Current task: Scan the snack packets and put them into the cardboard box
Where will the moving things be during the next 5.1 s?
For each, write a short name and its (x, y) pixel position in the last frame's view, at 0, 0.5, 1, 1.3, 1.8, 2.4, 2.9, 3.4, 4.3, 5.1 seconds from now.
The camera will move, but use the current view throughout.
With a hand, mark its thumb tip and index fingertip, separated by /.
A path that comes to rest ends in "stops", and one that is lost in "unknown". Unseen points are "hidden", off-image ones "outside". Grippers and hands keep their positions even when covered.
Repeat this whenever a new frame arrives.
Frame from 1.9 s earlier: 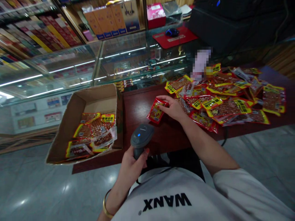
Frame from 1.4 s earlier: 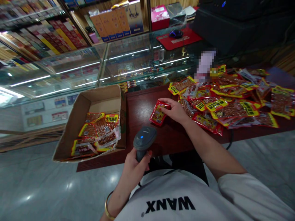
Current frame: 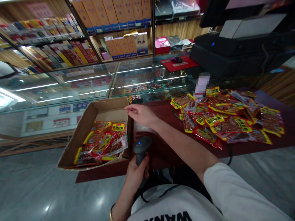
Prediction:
gray handheld barcode scanner: (142, 149) (142, 148) (144, 151) (150, 154) (151, 153) (146, 150) (143, 149) (144, 148) (145, 147) (141, 143)
yellow-edged spicy strip packet: (182, 101) (178, 103) (163, 125) (160, 129) (160, 130) (158, 123) (102, 138) stops
left hand: (149, 155)/(147, 155) (149, 155)/(148, 155) (150, 159)/(148, 159) (155, 167)/(153, 168) (157, 168)/(154, 170) (153, 160)/(151, 159) (150, 156)/(148, 156) (150, 156)/(148, 156) (152, 155)/(150, 155) (150, 150)/(148, 151)
right hand: (129, 111)/(125, 108) (180, 104)/(174, 102) (163, 122)/(159, 118) (160, 126)/(157, 122) (160, 126)/(156, 123) (159, 119)/(156, 116) (154, 103)/(153, 100) (183, 106)/(185, 98) (166, 115)/(167, 114) (164, 117)/(165, 113)

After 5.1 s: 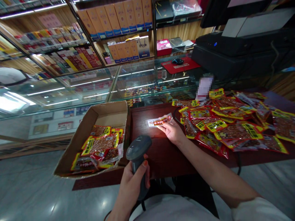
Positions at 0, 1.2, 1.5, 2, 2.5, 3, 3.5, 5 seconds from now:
gray handheld barcode scanner: (138, 151) (139, 151) (139, 151) (141, 156) (143, 154) (142, 154) (141, 152) (145, 153)
slim clear snack packet: (159, 121) (118, 125) stops
yellow-edged spicy strip packet: (182, 103) (178, 103) (179, 103) (162, 130) (161, 131) (161, 131) (115, 126) (95, 137)
left hand: (147, 160)/(146, 159) (145, 159)/(145, 158) (145, 160)/(145, 158) (149, 164)/(148, 162) (150, 164)/(147, 163) (150, 162)/(147, 161) (148, 160)/(147, 159) (153, 164)/(150, 165)
right hand: (164, 122)/(165, 118) (179, 103)/(180, 102) (179, 107)/(181, 101) (161, 126)/(156, 120) (161, 129)/(155, 124) (162, 128)/(156, 123) (128, 116)/(123, 109) (159, 124)/(160, 120)

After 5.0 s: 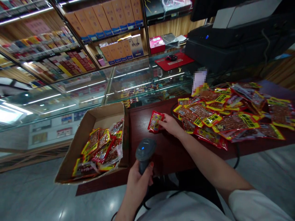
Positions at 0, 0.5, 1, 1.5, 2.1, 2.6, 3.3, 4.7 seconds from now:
small red snack packet: (156, 122) (155, 124) (132, 115) (95, 153) stops
yellow-edged spicy strip packet: hidden hidden hidden (183, 112) (183, 113) (168, 121) (162, 126) (82, 143)
yellow-edged spicy strip packet: hidden hidden hidden hidden hidden hidden (186, 116) (179, 116)
left hand: (153, 162)/(150, 164) (153, 162)/(150, 161) (149, 158)/(148, 157) (147, 159)/(148, 158) (147, 159)/(147, 158) (149, 159)/(149, 157) (153, 163)/(151, 162) (147, 157)/(148, 156)
right hand: (157, 122)/(157, 118) (156, 123)/(155, 120) (133, 114)/(134, 110) (187, 109)/(189, 104) (185, 114)/(186, 113) (169, 118)/(166, 113) (164, 123)/(157, 118) (181, 117)/(180, 111)

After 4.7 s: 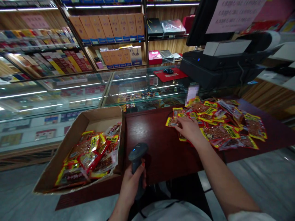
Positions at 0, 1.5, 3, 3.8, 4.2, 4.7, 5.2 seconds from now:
gray handheld barcode scanner: (137, 155) (140, 161) (138, 158) (137, 158) (137, 158) (138, 158) (139, 161)
yellow-edged spicy strip packet: (176, 123) (157, 134) (119, 122) (101, 129) stops
yellow-edged spicy strip packet: hidden hidden hidden hidden (180, 123) (158, 134) (159, 131)
yellow-edged spicy strip packet: hidden hidden hidden (188, 109) (182, 116) stops
left hand: (144, 162)/(144, 162) (149, 172)/(147, 170) (146, 166)/(143, 165) (144, 166)/(142, 165) (144, 166)/(143, 165) (144, 166)/(143, 165) (148, 169)/(145, 168)
right hand: (177, 125)/(176, 119) (157, 131)/(152, 128) (122, 121)/(116, 110) (188, 115)/(189, 110) (182, 119)/(177, 116) (159, 138)/(155, 133) (159, 130)/(157, 128)

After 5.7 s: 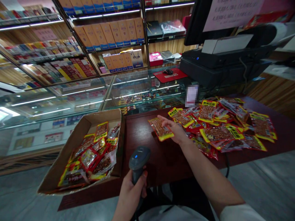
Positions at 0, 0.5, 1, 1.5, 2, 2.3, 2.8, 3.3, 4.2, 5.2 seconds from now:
gray handheld barcode scanner: (139, 161) (138, 160) (144, 160) (138, 152) (139, 151) (138, 152) (135, 156) (136, 154) (138, 152) (137, 152)
yellow-edged spicy strip packet: (160, 128) (159, 133) (158, 123) (153, 123) (153, 123) (153, 123) (96, 153) stops
yellow-edged spicy strip packet: (180, 117) (180, 117) (180, 117) (180, 117) (180, 117) (180, 117) (180, 117) (174, 116) (158, 121) (156, 123)
left hand: (148, 172)/(145, 169) (147, 170)/(145, 168) (153, 172)/(148, 177) (148, 162)/(146, 162) (150, 160)/(147, 160) (148, 161)/(145, 161) (143, 162)/(142, 161) (143, 161)/(143, 161) (147, 161)/(145, 159) (146, 161)/(144, 161)
right hand: (161, 129)/(163, 127) (159, 132)/(155, 125) (159, 126)/(159, 122) (156, 126)/(157, 125) (155, 125)/(157, 125) (156, 125)/(158, 125) (135, 120)/(134, 113) (175, 120)/(175, 112) (159, 124)/(162, 122) (157, 125)/(159, 123)

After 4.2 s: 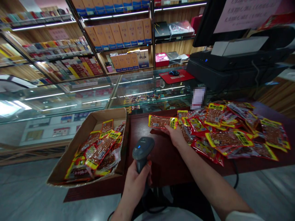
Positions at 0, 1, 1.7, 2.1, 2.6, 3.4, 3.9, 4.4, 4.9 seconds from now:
gray handheld barcode scanner: (142, 152) (141, 151) (139, 151) (138, 154) (139, 153) (146, 155) (151, 150) (151, 150) (148, 153)
yellow-edged spicy strip packet: (163, 122) (161, 123) (162, 122) (101, 150) stops
small red snack packet: (196, 125) (196, 125) (196, 125) (196, 125) (193, 123) (164, 124) stops
left hand: (151, 161)/(149, 159) (150, 161)/(148, 161) (148, 160)/(146, 158) (146, 160)/(144, 159) (146, 160)/(145, 160) (155, 165)/(151, 168) (159, 161)/(156, 160) (160, 161)/(156, 161) (156, 163)/(153, 162)
right hand: (164, 125)/(167, 123) (161, 126)/(164, 124) (163, 124)/(166, 123) (136, 128)/(138, 112) (194, 125)/(197, 116) (164, 121)/(164, 120) (160, 124)/(159, 122) (162, 122)/(160, 121) (163, 122)/(163, 121)

